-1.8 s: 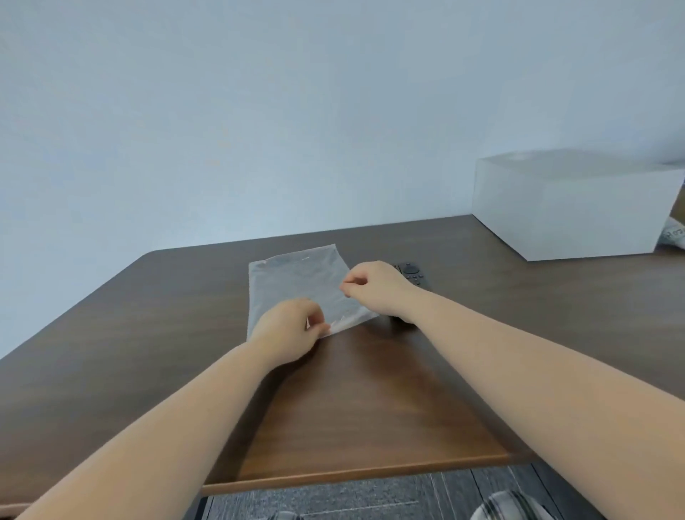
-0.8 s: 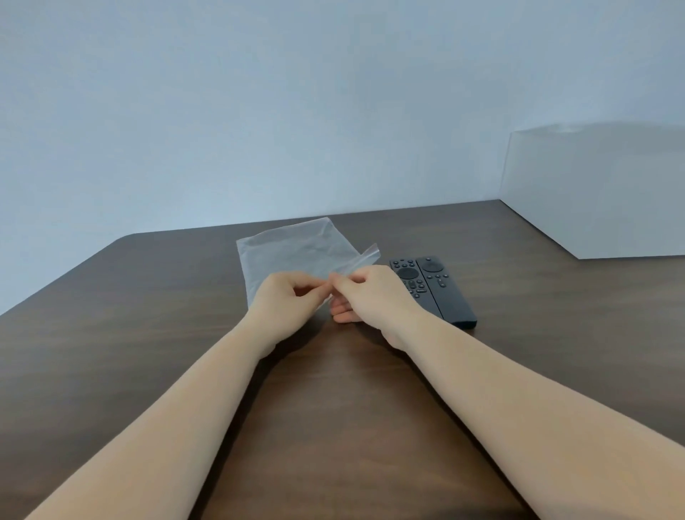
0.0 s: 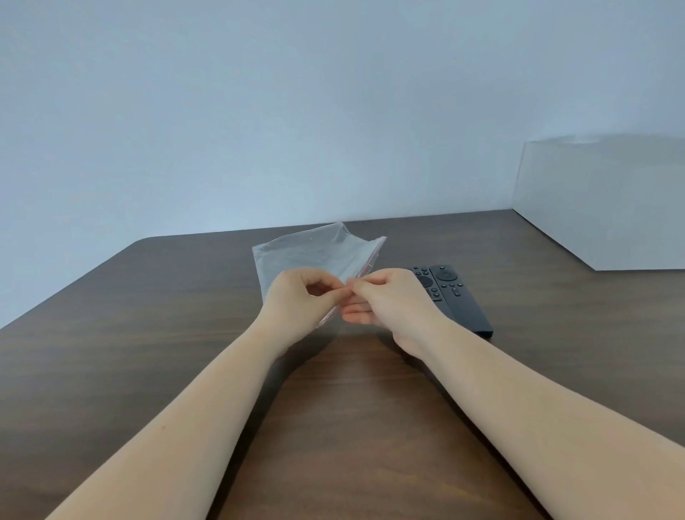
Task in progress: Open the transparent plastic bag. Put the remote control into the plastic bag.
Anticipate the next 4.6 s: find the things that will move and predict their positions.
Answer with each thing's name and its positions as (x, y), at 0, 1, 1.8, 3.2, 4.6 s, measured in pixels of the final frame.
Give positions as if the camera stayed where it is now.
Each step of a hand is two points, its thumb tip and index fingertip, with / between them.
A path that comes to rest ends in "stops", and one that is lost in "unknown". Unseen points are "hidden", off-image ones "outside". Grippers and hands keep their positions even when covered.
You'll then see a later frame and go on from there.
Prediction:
transparent plastic zip bag: (317, 264) (311, 270) (315, 272) (311, 272) (303, 269)
black remote with many buttons: (432, 294) (432, 294) (432, 294) (336, 219) (310, 290)
left hand: (348, 288)/(347, 293) (337, 289)/(349, 297) (278, 272)/(305, 261) (308, 274)/(310, 267) (296, 265)/(308, 274)
right hand: (350, 281)/(342, 291) (341, 274)/(341, 290) (375, 288)/(376, 271) (369, 252)/(365, 226) (348, 319)/(360, 301)

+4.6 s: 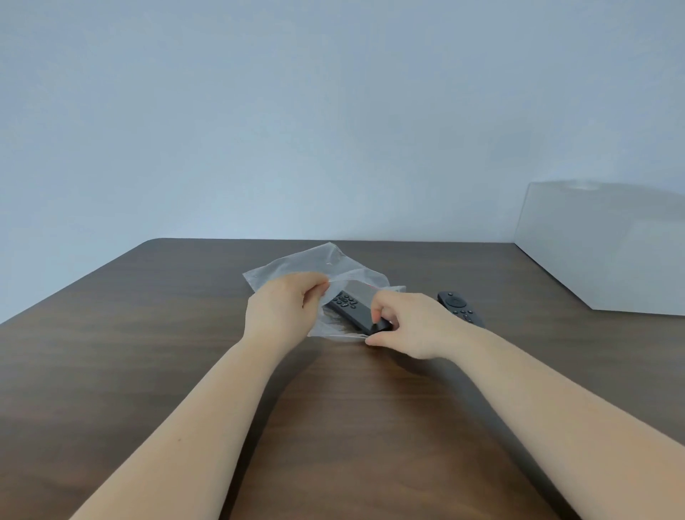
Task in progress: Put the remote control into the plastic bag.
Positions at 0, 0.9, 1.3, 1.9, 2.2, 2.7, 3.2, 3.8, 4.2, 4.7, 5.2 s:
transparent plastic zip bag: (326, 285) (331, 286) (339, 291) (335, 290) (331, 288) (328, 285) (325, 284) (328, 282) (325, 281) (334, 291) (335, 279)
black remote with many buttons: (350, 308) (328, 285) (319, 274) (319, 274) (319, 274) (319, 274) (319, 274) (319, 274) (319, 274) (319, 274) (327, 263)
black remote with round pad and few buttons: (462, 313) (462, 313) (473, 319) (420, 284) (377, 313) (356, 310) (359, 300) (357, 294) (346, 281) (353, 281) (354, 277)
left hand: (318, 280)/(328, 289) (323, 285)/(326, 296) (328, 286)/(336, 294) (322, 282)/(326, 293) (328, 282)/(335, 285) (327, 276)/(332, 286) (328, 279)/(336, 285) (325, 282)/(329, 296) (327, 287)/(326, 301) (344, 347)/(347, 306) (318, 291)/(318, 293)
right hand: (363, 337)/(376, 320) (361, 317)/(353, 316) (429, 325)/(440, 305) (421, 297)/(420, 276) (374, 319)/(390, 320) (358, 320)/(373, 325) (355, 306)/(371, 301) (382, 318)/(380, 327) (375, 314)/(360, 300) (402, 291)/(403, 296) (416, 299)/(405, 304)

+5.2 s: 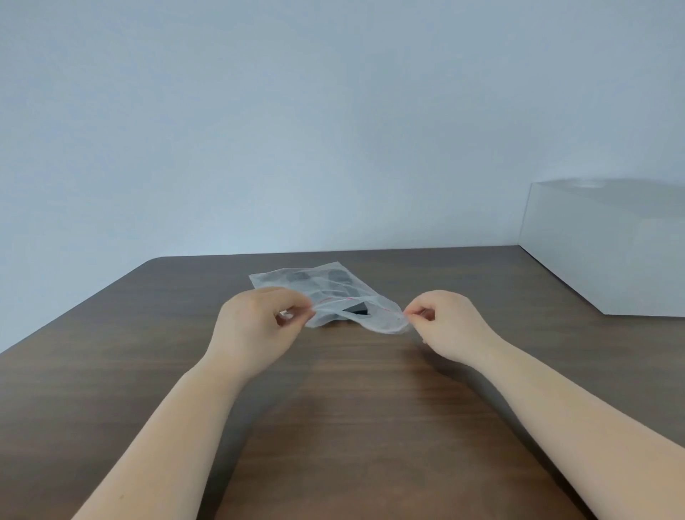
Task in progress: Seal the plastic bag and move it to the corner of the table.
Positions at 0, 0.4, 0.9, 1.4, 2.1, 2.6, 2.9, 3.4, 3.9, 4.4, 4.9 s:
transparent plastic zip bag: (327, 297) (320, 297) (305, 297) (301, 298) (297, 299) (295, 300) (301, 303) (317, 315) (318, 326) (327, 317) (426, 296)
black remote with many buttons: (307, 287) (298, 286) (284, 288) (283, 288) (280, 287) (282, 291) (288, 293) (300, 306) (302, 309) (309, 305) (415, 280)
black remote with round pad and few buttons: (348, 293) (341, 295) (329, 290) (323, 288) (316, 281) (319, 284) (329, 291) (340, 304) (341, 308) (340, 302) (439, 281)
left hand: (310, 310)/(310, 312) (311, 314)/(305, 319) (294, 311)/(298, 311) (299, 310)/(304, 314) (290, 306)/(293, 314) (291, 307)/(294, 316) (286, 323)/(285, 335) (266, 348)/(262, 361) (279, 325)/(260, 380) (299, 316)/(300, 325) (402, 292)/(399, 299)
right hand: (414, 312)/(403, 318) (348, 316)/(347, 276) (332, 301)/(328, 307) (308, 310)/(305, 312) (299, 306)/(299, 307) (301, 301)/(304, 315) (337, 322)/(343, 340) (430, 346)/(417, 348) (426, 330)/(414, 331) (370, 306)/(368, 288) (471, 289)/(464, 280)

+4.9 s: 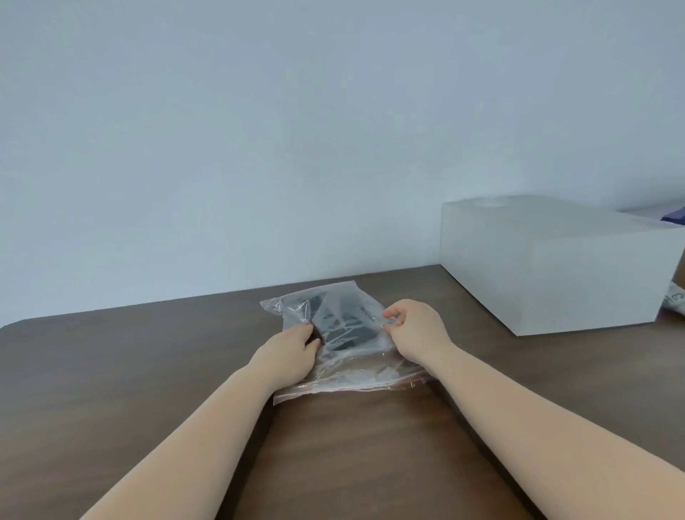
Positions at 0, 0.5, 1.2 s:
transparent plastic zip bag: (341, 340) (422, 304) (424, 308)
black remote with many buttons: (326, 324) (415, 287) (424, 291)
black remote with round pad and few buttons: (354, 321) (439, 286) (447, 290)
left hand: (317, 336)/(317, 343) (406, 299)/(403, 306) (397, 309)/(390, 319)
right hand: (390, 325)/(384, 313) (478, 300)/(467, 300) (486, 306)/(478, 305)

